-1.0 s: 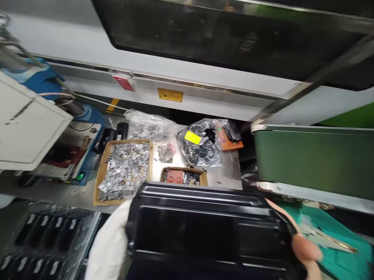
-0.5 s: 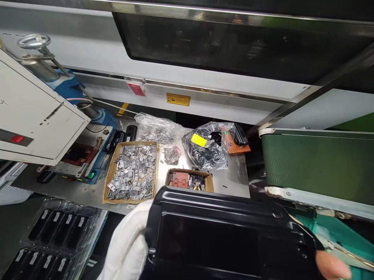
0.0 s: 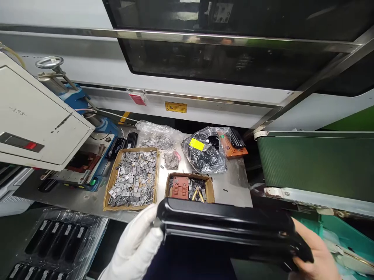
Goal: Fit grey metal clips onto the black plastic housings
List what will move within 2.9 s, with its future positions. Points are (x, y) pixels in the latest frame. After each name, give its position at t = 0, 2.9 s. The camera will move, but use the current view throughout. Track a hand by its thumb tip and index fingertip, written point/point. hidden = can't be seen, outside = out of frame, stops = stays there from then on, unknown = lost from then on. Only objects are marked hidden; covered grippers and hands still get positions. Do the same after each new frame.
black plastic housing: (231, 232) outside
left hand: (154, 226)/(158, 198) outside/(169, 267)

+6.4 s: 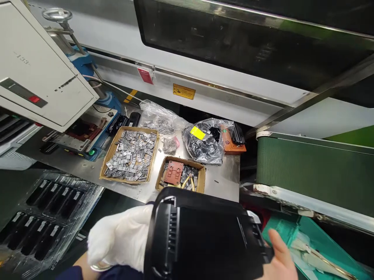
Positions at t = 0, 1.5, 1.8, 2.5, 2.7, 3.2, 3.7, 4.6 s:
black plastic housing: hidden (195, 202) (206, 211) (198, 212) (198, 209) (196, 217) (194, 205) (153, 173)

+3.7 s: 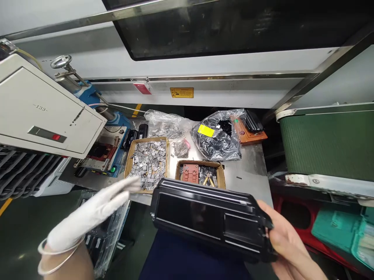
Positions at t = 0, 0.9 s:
black plastic housing: (212, 218) (166, 183)
right hand: (240, 231)/(222, 198) (207, 174)/(206, 175)

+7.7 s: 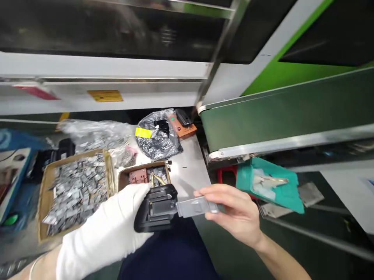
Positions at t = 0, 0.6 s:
grey metal clip: (197, 206) (157, 219)
right hand: (206, 215)/(205, 196) (176, 221)/(158, 222)

